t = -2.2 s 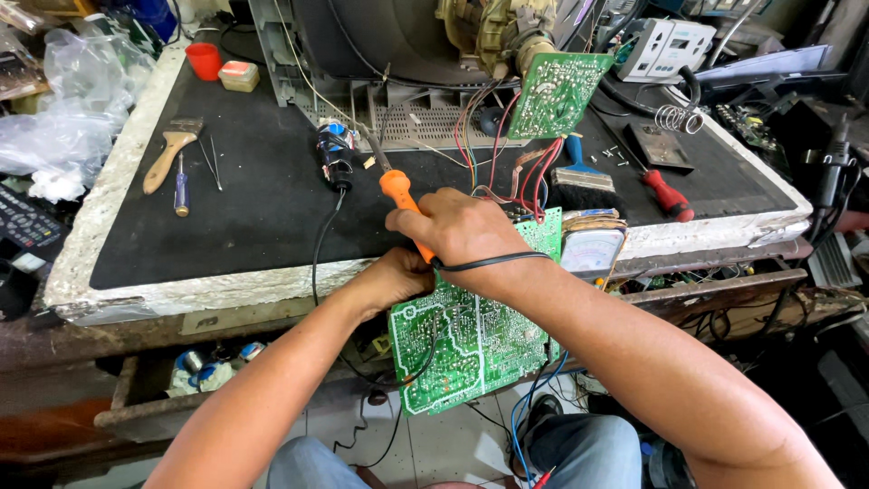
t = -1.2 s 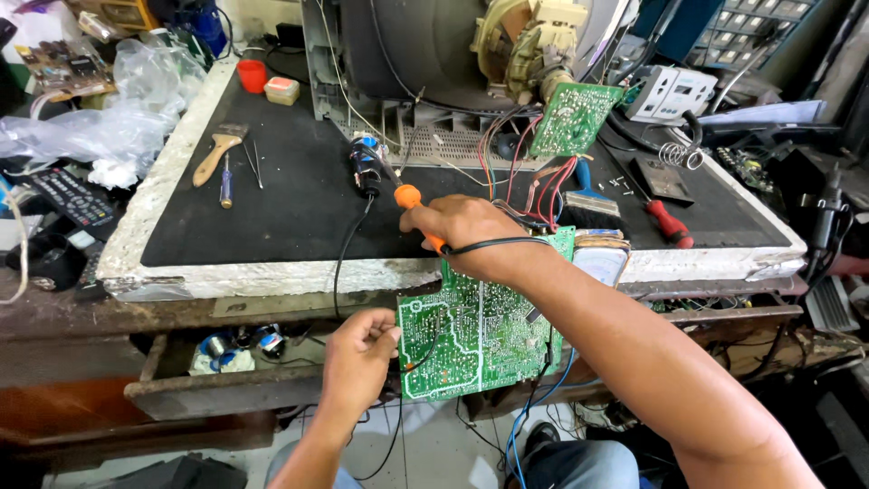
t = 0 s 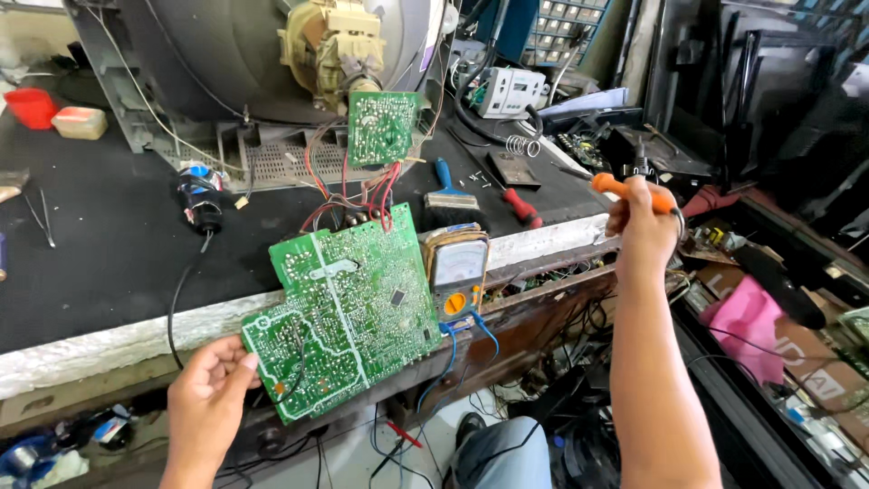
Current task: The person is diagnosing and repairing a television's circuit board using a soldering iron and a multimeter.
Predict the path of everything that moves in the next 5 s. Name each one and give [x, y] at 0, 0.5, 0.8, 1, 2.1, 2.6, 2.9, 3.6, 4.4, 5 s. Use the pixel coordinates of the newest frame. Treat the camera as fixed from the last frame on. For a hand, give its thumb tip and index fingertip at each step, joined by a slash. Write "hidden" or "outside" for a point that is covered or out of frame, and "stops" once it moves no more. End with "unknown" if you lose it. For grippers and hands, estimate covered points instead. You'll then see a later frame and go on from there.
orange-handled soldering iron: [614, 186] [568, 148] [554, 153] [541, 156] [544, 169] stops
black multimeter probe with blue lead: [411, 421] hidden hidden hidden [397, 475] outside outside [452, 140] [435, 125] [398, 196]
right hand: [634, 182]/[626, 190] [578, 137]/[567, 148] [562, 141]/[547, 150] [551, 144]/[537, 154] [472, 415]/[451, 424] [493, 442]/[522, 472] [424, 460]/[413, 422] [404, 175]/[399, 189] [382, 175]/[389, 187] [367, 188]/[379, 205]

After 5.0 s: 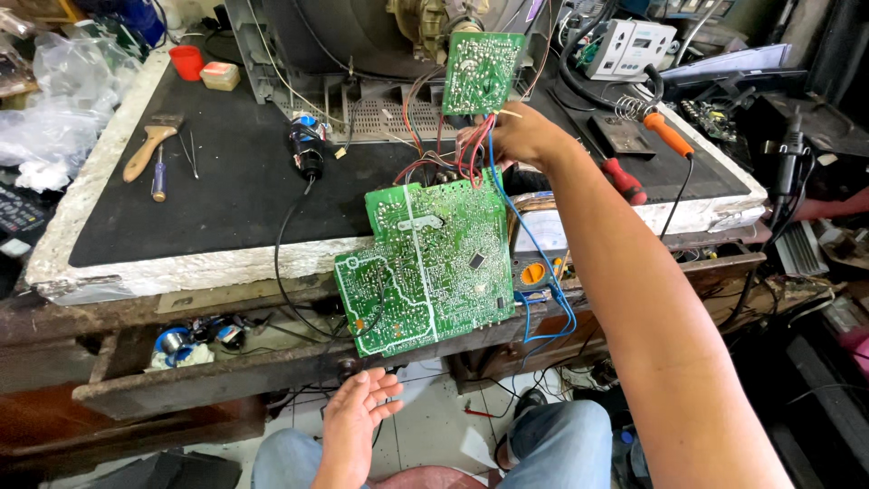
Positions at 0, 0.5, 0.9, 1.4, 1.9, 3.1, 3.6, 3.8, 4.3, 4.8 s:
black multimeter probe with blue lead: [490, 143] [530, 86] stops
red multimeter probe with blue lead: [478, 412] [478, 412] [483, 416] [394, 442] [403, 456] [474, 391] [480, 394] [483, 395] [490, 403] [494, 407]
taped black and blue socket with black cable: [307, 147] [307, 147] [307, 147] [307, 147] [307, 147] [307, 147] [312, 143] [327, 135] [312, 144] [318, 138]
left hand: [363, 376]/[385, 373] [382, 391]/[392, 391] [436, 444]/[431, 428] [392, 432]/[366, 453] [421, 435]/[419, 395] [347, 344]/[339, 334] [316, 224]/[324, 208] [329, 216]/[345, 192] [431, 168]/[428, 122] [428, 152]/[418, 154]
right hand: [459, 135]/[470, 153] [686, 287]/[660, 289] [488, 411]/[480, 401] [572, 379]/[556, 392] [503, 430]/[501, 426] [458, 383]/[449, 373] [463, 386]/[454, 377] [469, 385]/[458, 378] [469, 396]/[460, 388] [473, 400]/[465, 393]

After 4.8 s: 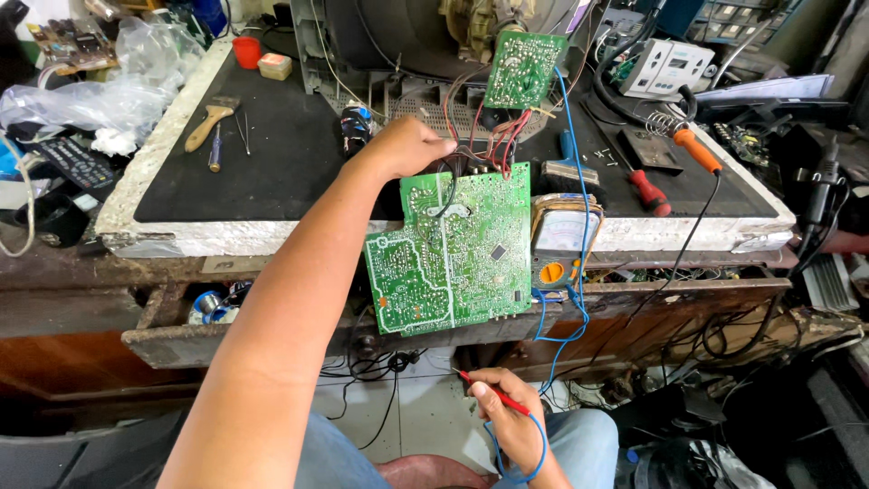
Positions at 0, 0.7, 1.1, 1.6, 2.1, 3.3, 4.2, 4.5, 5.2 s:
red multimeter probe with blue lead: [497, 394] [498, 397] [508, 397] [491, 394] [490, 381] [475, 286] [473, 275] [474, 275] [475, 282]
taped black and blue socket with black cable: [354, 126] [356, 122] [356, 133] [335, 153] [328, 160] stops
left hand: [456, 145]/[446, 147] [360, 130]/[326, 117] [345, 153]/[338, 128] [322, 166]/[314, 145] [335, 261]/[336, 264] [380, 327]/[382, 326] stops
right hand: [478, 386]/[470, 379] [479, 388]/[469, 384] [490, 387]/[481, 382] [472, 387]/[461, 380] [474, 379]/[464, 362] [469, 286]/[466, 271] [464, 275]/[460, 259] [467, 275]/[464, 259] [469, 280]/[463, 264]

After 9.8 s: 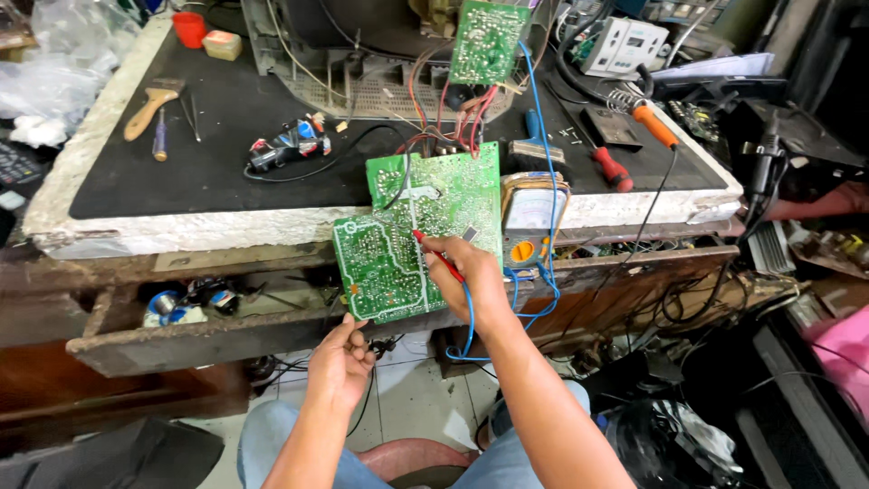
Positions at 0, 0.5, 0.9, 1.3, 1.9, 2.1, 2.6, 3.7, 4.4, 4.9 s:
left hand: [351, 315]/[361, 320] [353, 315]/[361, 319] [352, 317]/[361, 320] [351, 315]/[361, 320] [353, 315]/[361, 319] [352, 315]/[361, 318] [353, 314]/[370, 321] [384, 327]/[402, 323] [394, 326]/[406, 320] [399, 327]/[411, 318]

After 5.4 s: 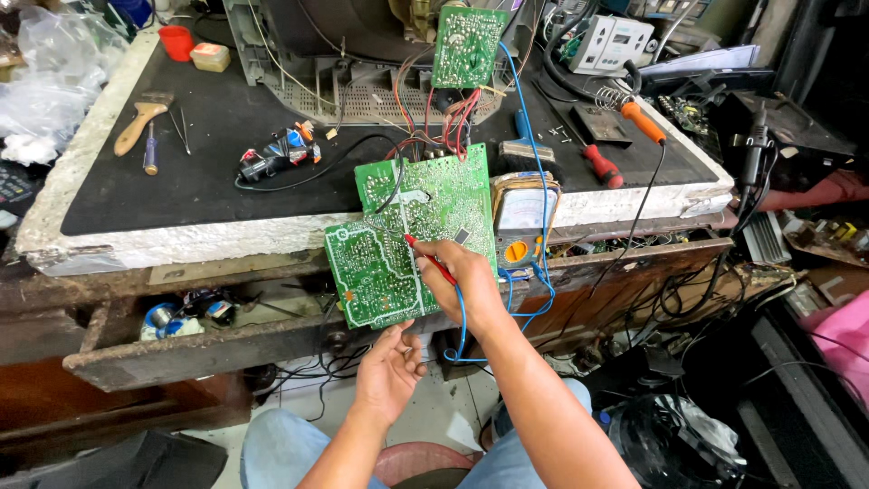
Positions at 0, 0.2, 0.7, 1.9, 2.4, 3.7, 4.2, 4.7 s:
left hand: [401, 331]/[410, 322] [400, 331]/[410, 322] [401, 332]/[408, 323] [414, 342]/[419, 321] [414, 345]/[419, 321] [413, 343]/[418, 321] [396, 350]/[401, 325] [401, 347]/[408, 323]

